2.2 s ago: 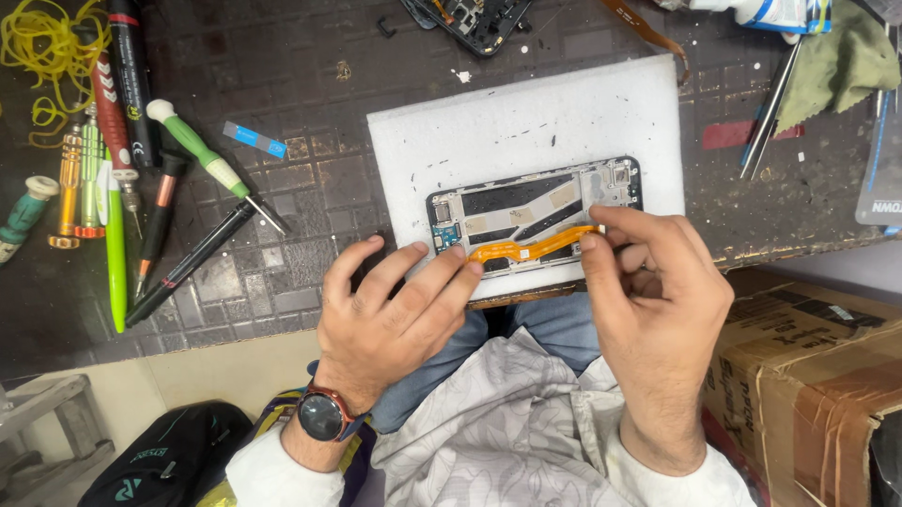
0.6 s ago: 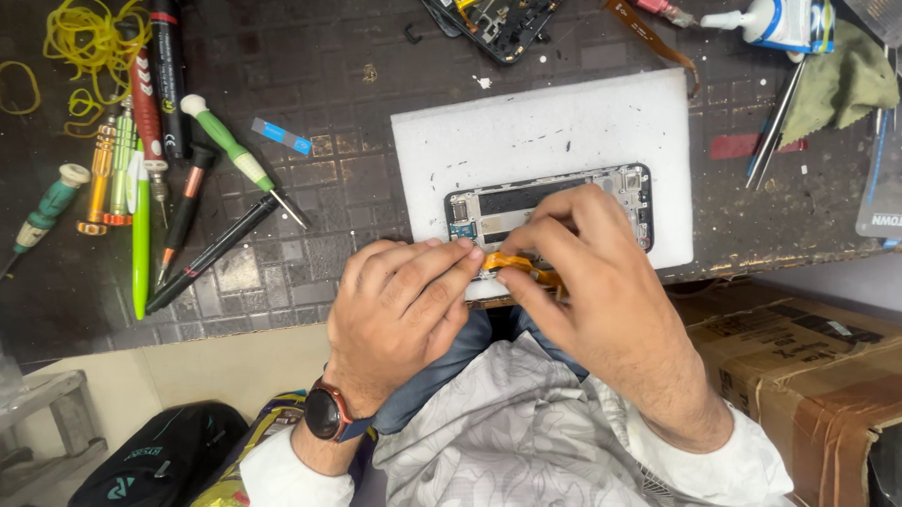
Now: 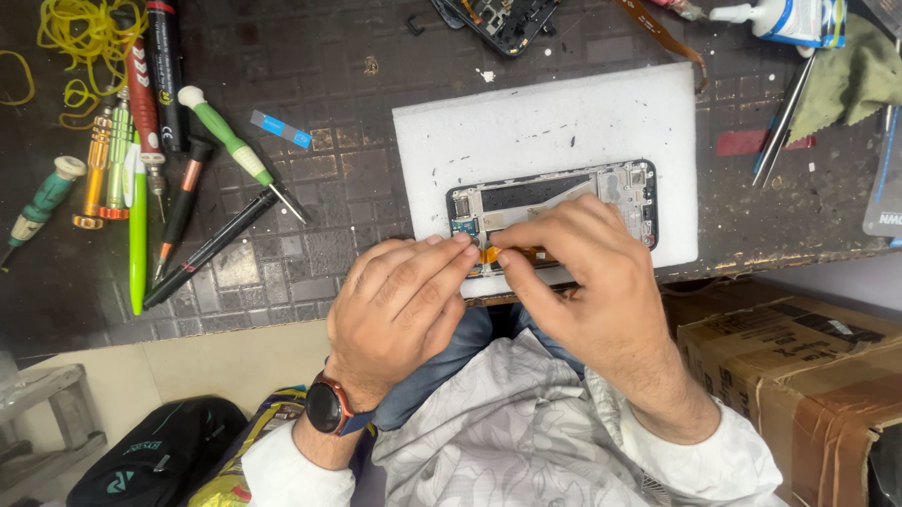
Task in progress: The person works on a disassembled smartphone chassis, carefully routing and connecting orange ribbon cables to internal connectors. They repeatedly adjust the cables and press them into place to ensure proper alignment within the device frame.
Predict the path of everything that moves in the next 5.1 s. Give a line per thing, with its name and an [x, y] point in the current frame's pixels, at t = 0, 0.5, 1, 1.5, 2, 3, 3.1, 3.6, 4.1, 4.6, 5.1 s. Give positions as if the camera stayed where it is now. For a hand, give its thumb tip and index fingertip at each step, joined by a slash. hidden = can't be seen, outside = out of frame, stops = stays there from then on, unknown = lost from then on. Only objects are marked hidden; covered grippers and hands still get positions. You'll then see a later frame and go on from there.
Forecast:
orange ribbon cable with white label: [516, 255] [522, 258] [518, 259] [522, 259] [526, 260] [530, 261] [532, 261] [532, 263] [532, 264] [530, 263] [524, 262]
left hand: [452, 280]/[470, 247] [457, 284]/[476, 252] [469, 277]/[472, 258] [466, 278]/[472, 260] [470, 283]/[475, 261] [467, 285]/[466, 255] [466, 286]/[463, 253] [479, 288]/[478, 261] [465, 285]/[472, 253] [480, 290]/[477, 258] [471, 285]/[472, 257]

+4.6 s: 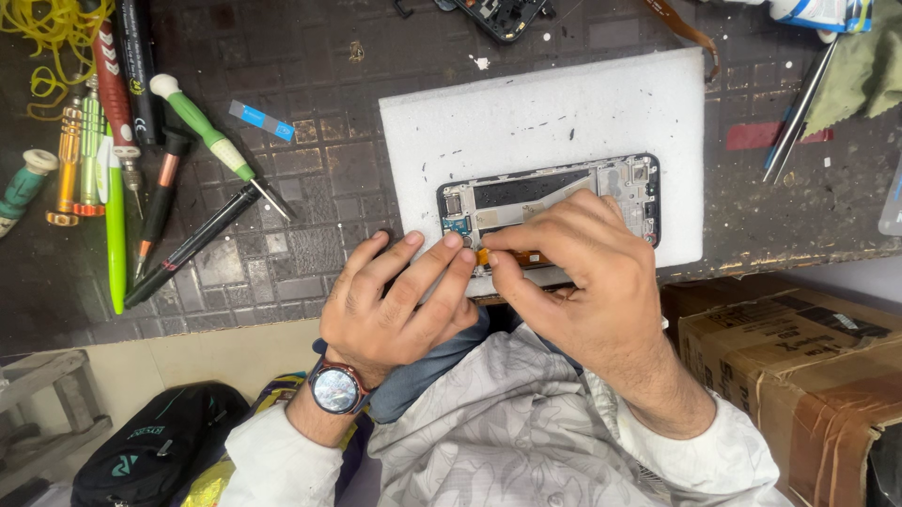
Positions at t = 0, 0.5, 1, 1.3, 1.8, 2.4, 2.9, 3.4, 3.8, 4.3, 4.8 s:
orange ribbon cable with white label: [526, 256] [519, 255] [516, 255] [518, 256] [523, 251] [485, 257] [492, 252] [534, 231] [523, 239] [527, 245] [523, 246]
left hand: [474, 283]/[470, 251] [465, 278]/[466, 249] [477, 284]/[460, 266] [468, 281]/[459, 259] [457, 298]/[461, 253] [468, 305]/[458, 255] [474, 309]/[460, 253] [482, 311]/[464, 249] [489, 311]/[466, 251] [468, 300]/[466, 256] [481, 305]/[456, 267]
right hand: [497, 253]/[496, 241] [499, 253]/[498, 240] [498, 252]/[497, 240] [499, 252]/[498, 240] [498, 249]/[497, 239] [491, 252]/[491, 245] [509, 255]/[505, 239] [567, 228]/[587, 201] [571, 235]/[594, 207] [585, 232]/[616, 205] [582, 235]/[609, 204]

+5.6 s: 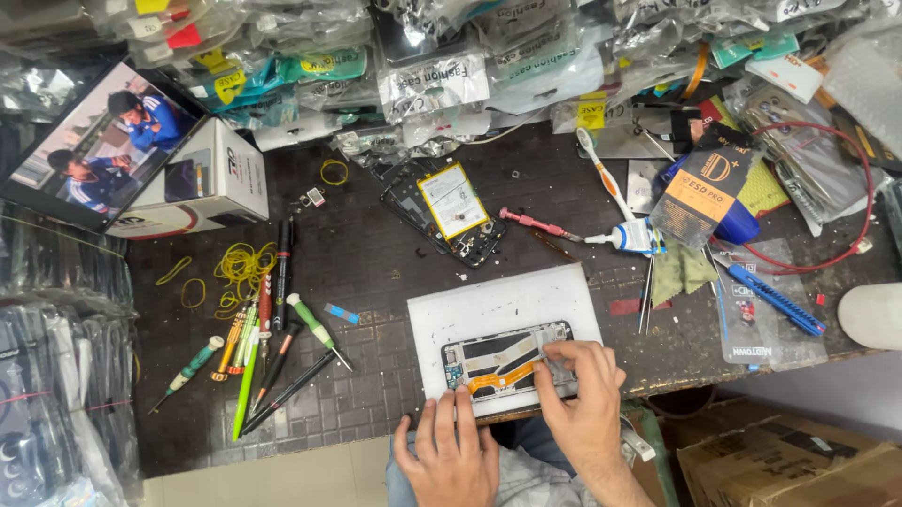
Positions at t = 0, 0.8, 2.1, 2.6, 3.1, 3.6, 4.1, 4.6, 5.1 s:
long orange ribbon cable: [555, 248] [558, 245] [550, 400] [543, 422] [539, 402] [533, 408] [547, 377] [499, 352] [499, 353]
left hand: [481, 431]/[460, 392] [490, 428]/[458, 391] [494, 420]/[493, 415] [491, 435]/[490, 434] [494, 437]/[486, 403] [494, 428]/[485, 411] [477, 417]/[463, 397] [462, 378]/[447, 352] [460, 378]/[448, 356]
right hand: [538, 369]/[548, 349] [568, 260]/[580, 247] [545, 399]/[565, 355] [542, 419]/[555, 388] [538, 403]/[554, 378] [533, 406]/[545, 374] [542, 378]/[557, 359] [504, 353]/[517, 341] [511, 352]/[516, 341]

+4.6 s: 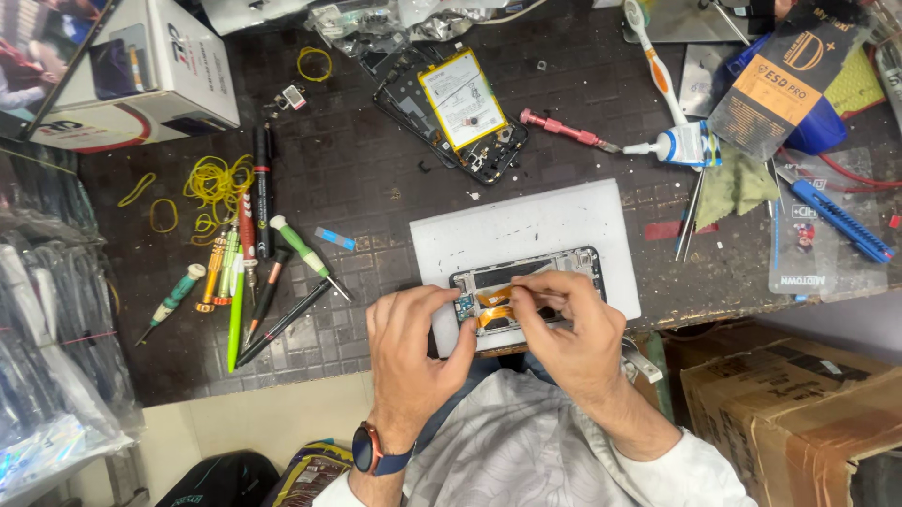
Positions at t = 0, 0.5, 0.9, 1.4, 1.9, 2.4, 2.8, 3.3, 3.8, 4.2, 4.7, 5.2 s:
long orange ribbon cable: [513, 293] [512, 293] [542, 298] [581, 321] [583, 301] [528, 309] [513, 303] [495, 295] stops
right hand: [519, 294]/[535, 280] [527, 292]/[534, 280] [565, 296]/[574, 286] [617, 296]/[648, 263] [592, 317]/[601, 280] [555, 322]/[547, 304] [522, 322]/[518, 297] [510, 308]/[496, 287] stops

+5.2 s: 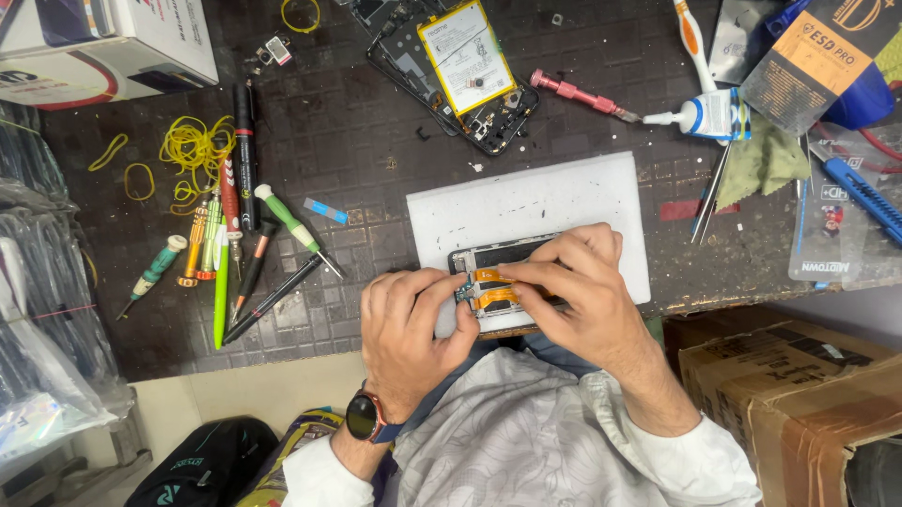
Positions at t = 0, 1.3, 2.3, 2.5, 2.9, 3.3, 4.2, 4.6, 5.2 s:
long orange ribbon cable: [499, 275] [503, 278] [523, 270] stops
left hand: [462, 302]/[458, 276] [477, 326]/[469, 279] [488, 331]/[468, 279] [490, 333]/[466, 279] [490, 336]/[466, 280] [499, 339]/[468, 280] [519, 345]/[470, 280] [522, 355]/[466, 287] [511, 352]/[469, 282]
right hand: [517, 290]/[506, 270] [519, 289]/[509, 270] [555, 301]/[551, 266] [562, 291]/[557, 261] [560, 285]/[559, 260] [564, 284]/[562, 260] stops

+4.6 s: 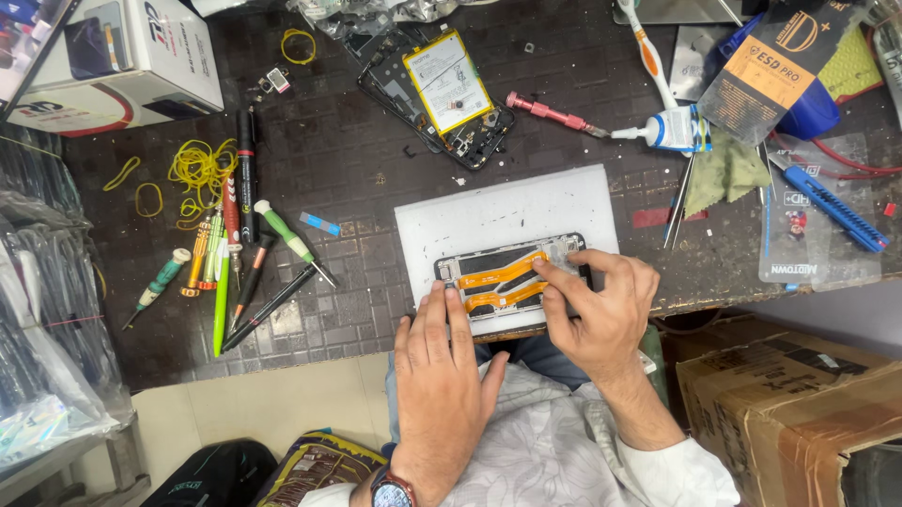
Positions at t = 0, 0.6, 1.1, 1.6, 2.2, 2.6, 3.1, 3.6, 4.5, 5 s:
thin antenna wire: hidden hidden hidden hidden hidden hidden hidden hidden [553, 315] [569, 332]
left hand: [505, 358]/[449, 293] [496, 356]/[452, 288] [505, 380]/[454, 289] [484, 332]/[448, 283] [417, 108]/[399, 87] [412, 101]/[401, 107] [330, 87]/[330, 88] [419, 285]/[430, 280] [539, 364]/[543, 359] [556, 369]/[556, 371]
right hand: [549, 285]/[542, 264] [548, 286]/[540, 263] [549, 284]/[541, 261] [552, 284]/[544, 261] [546, 286]/[541, 262] [546, 285]/[541, 261] [547, 285]/[542, 261] [545, 291]/[542, 264] [551, 319]/[569, 280] [596, 323]/[586, 302]

